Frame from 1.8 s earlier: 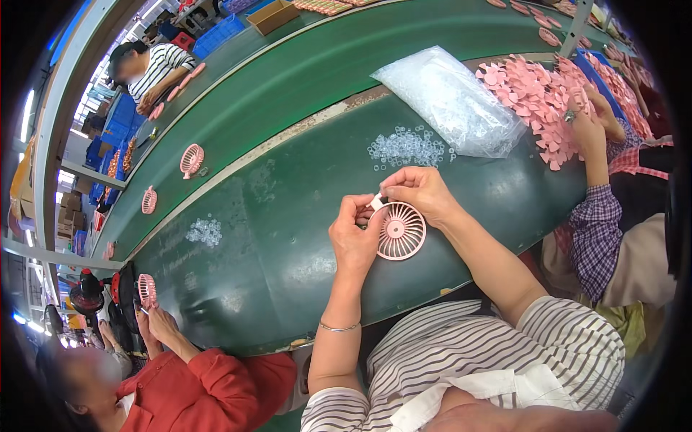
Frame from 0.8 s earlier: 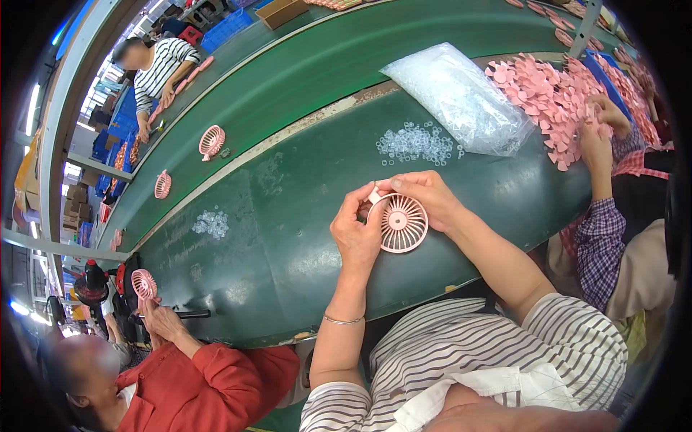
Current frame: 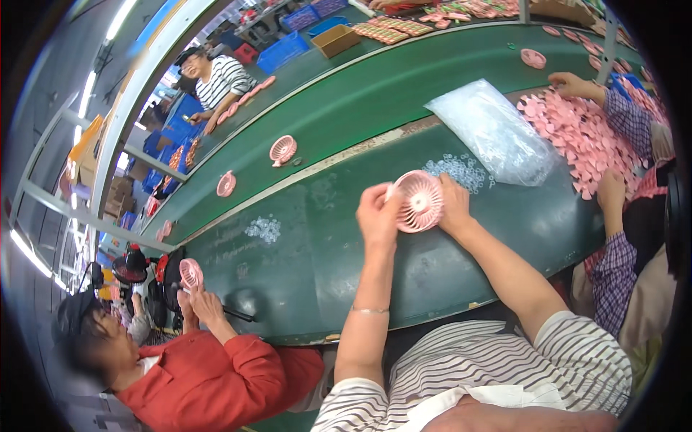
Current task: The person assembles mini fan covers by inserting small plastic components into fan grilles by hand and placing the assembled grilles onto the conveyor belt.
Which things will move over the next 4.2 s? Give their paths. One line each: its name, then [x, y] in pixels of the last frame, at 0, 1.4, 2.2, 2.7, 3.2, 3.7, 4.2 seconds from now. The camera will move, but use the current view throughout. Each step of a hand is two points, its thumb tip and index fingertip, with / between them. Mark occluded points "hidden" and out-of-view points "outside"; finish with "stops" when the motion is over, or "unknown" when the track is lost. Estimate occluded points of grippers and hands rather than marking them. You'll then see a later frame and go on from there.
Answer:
pink fan grille: [417, 201] [543, 141] stops
pink fan grille: [283, 149] [246, 221] [406, 222] stops
left hand: [398, 192]/[391, 187] [230, 229]/[227, 223] [389, 201]/[375, 187] [389, 197]/[375, 190] [391, 193]/[374, 191] [395, 197]/[369, 194] [394, 195]/[366, 192]
right hand: [430, 196]/[432, 185] [375, 243]/[376, 239] [394, 179]/[391, 174] [394, 176]/[391, 171] [395, 175]/[392, 171] [390, 180]/[387, 177] [387, 184]/[383, 182]

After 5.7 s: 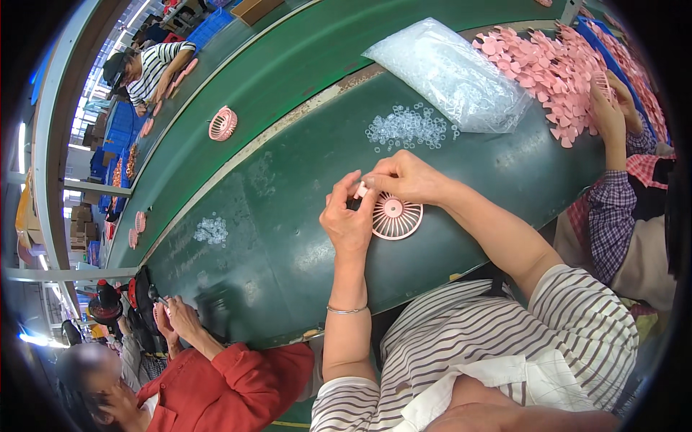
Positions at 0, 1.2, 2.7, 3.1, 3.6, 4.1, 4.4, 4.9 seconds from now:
pink fan grille: [394, 212] [394, 207] [444, 125] [555, 126] stops
pink fan grille: [222, 123] [222, 123] [222, 123] [339, 148] [370, 185] [398, 217] stops
left hand: [377, 187]/[356, 174] [371, 184]/[358, 178] [414, 126]/[411, 123] [344, 145]/[332, 141] [356, 181]/[349, 179] [378, 204]/[364, 196] [380, 199]/[366, 188] [380, 196]/[362, 189]
right hand: [372, 179]/[374, 188] [373, 174]/[374, 178] [401, 193]/[406, 188] [427, 236]/[428, 233] [438, 265]/[439, 263] [400, 166]/[397, 162] [393, 176]/[390, 171] [392, 175]/[390, 170]

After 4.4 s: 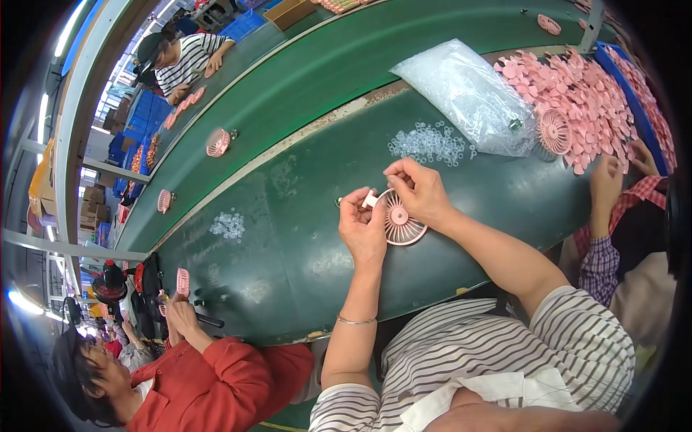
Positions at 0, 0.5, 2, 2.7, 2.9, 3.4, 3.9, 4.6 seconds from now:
pink fan grille: [399, 216] [399, 214] [397, 214] [386, 165] [511, 116] [532, 107] stops
pink fan grille: [218, 141] [218, 141] [218, 141] [218, 141] [218, 141] [218, 141] [350, 182] [399, 205]
left hand: [381, 199]/[367, 188] [380, 196]/[363, 189] [386, 212]/[381, 213] [372, 150]/[358, 154] [464, 118]/[463, 114] [314, 177]/[302, 163] [360, 174]/[357, 172] [380, 196]/[366, 187]
right hand: [394, 176]/[391, 172] [392, 175]/[391, 170] [383, 177]/[380, 173] [389, 198]/[390, 201] [414, 207]/[415, 209] [434, 256]/[431, 254] [441, 243]/[439, 240] [408, 174]/[407, 170]

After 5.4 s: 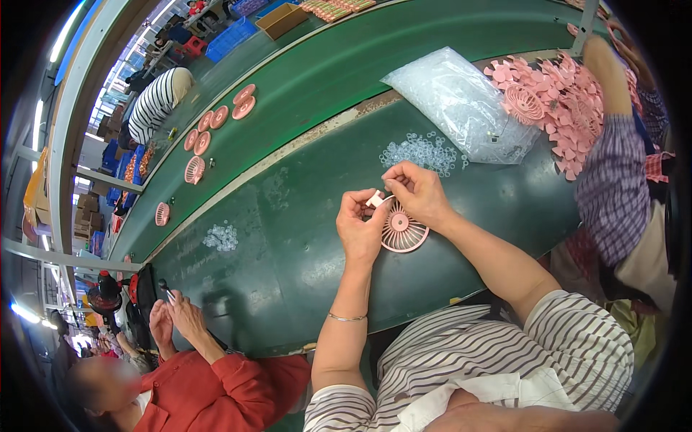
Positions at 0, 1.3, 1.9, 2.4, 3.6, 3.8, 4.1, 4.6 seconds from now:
pink fan grille: [401, 224] [394, 218] [391, 209] [525, 97] stops
pink fan grille: [195, 170] [195, 170] [195, 170] [195, 170] [317, 161] [362, 215] [374, 216] [365, 225]
left hand: [386, 201]/[375, 192] [379, 195]/[364, 188] [366, 184]/[355, 177] [458, 60]/[459, 60] [288, 185]/[298, 180] [323, 199]/[337, 198] [333, 202]/[317, 192] [348, 210]/[340, 215]
right hand: [389, 182]/[388, 180] [379, 200]/[374, 192] [395, 158]/[378, 181] [393, 182]/[397, 171] [394, 172]/[394, 176] [400, 163]/[398, 164] [419, 143]/[417, 146] [424, 172]/[428, 170]

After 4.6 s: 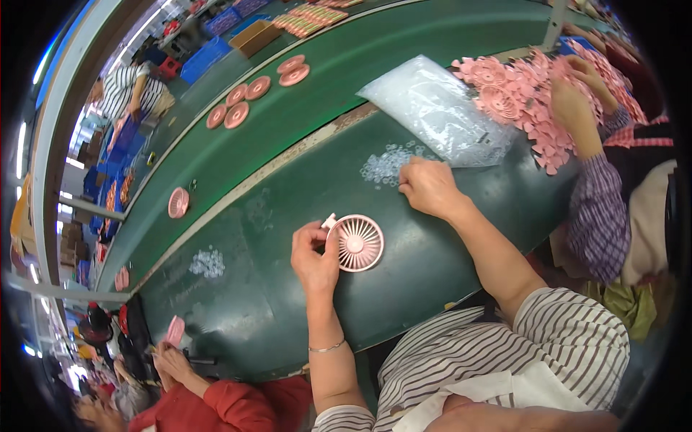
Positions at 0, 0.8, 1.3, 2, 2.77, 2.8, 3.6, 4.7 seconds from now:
pink fan grille: [356, 243] [353, 250] [362, 252] [359, 260] [377, 258] [377, 259] [371, 256] [426, 108]
left hand: [334, 227]/[326, 233] [340, 225]/[327, 210] [345, 226]/[334, 218] [352, 226]/[338, 220] [373, 234]/[353, 228] [373, 234]/[353, 228] [366, 230]/[347, 224] [394, 102]/[393, 103]
right hand: [407, 185]/[410, 182] [410, 181]/[412, 179] [390, 183]/[390, 177] [362, 180]/[367, 178] [372, 215]/[370, 216] [372, 215]/[370, 217] [370, 228]/[363, 220] [381, 191]/[383, 183]

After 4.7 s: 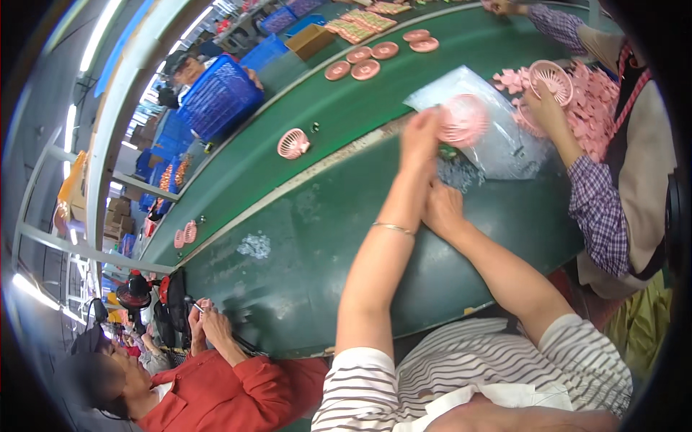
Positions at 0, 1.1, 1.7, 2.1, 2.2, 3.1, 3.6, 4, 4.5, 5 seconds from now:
pink fan grille: [463, 120] [504, 120] [504, 120] [504, 120] [504, 120] [504, 120] [504, 120] hidden hidden hidden
pink fan grille: [293, 143] [396, 230] [406, 243] [414, 249] [413, 254] [403, 249] [378, 211] [502, 116] stops
pink fan grille: [190, 231] [190, 231] [190, 231] [190, 231] [190, 231] [190, 231] [190, 231] [190, 231] [240, 144] [264, 131]
left hand: [435, 112]/[435, 113] [381, 211]/[372, 201] [393, 229]/[384, 221] [404, 231]/[394, 224] [404, 232]/[394, 227] [392, 231]/[383, 216] [361, 200]/[355, 194] [442, 106]/[438, 99] [253, 152]/[239, 156] [277, 142]/[275, 146]
right hand: [421, 196]/[423, 188] [421, 176]/[418, 173] [416, 200]/[413, 196] [409, 212]/[405, 209] [408, 215]/[405, 211] [396, 227]/[384, 196] [432, 179]/[431, 175] [427, 178]/[433, 170] [428, 188]/[428, 185] [429, 182]/[426, 178]

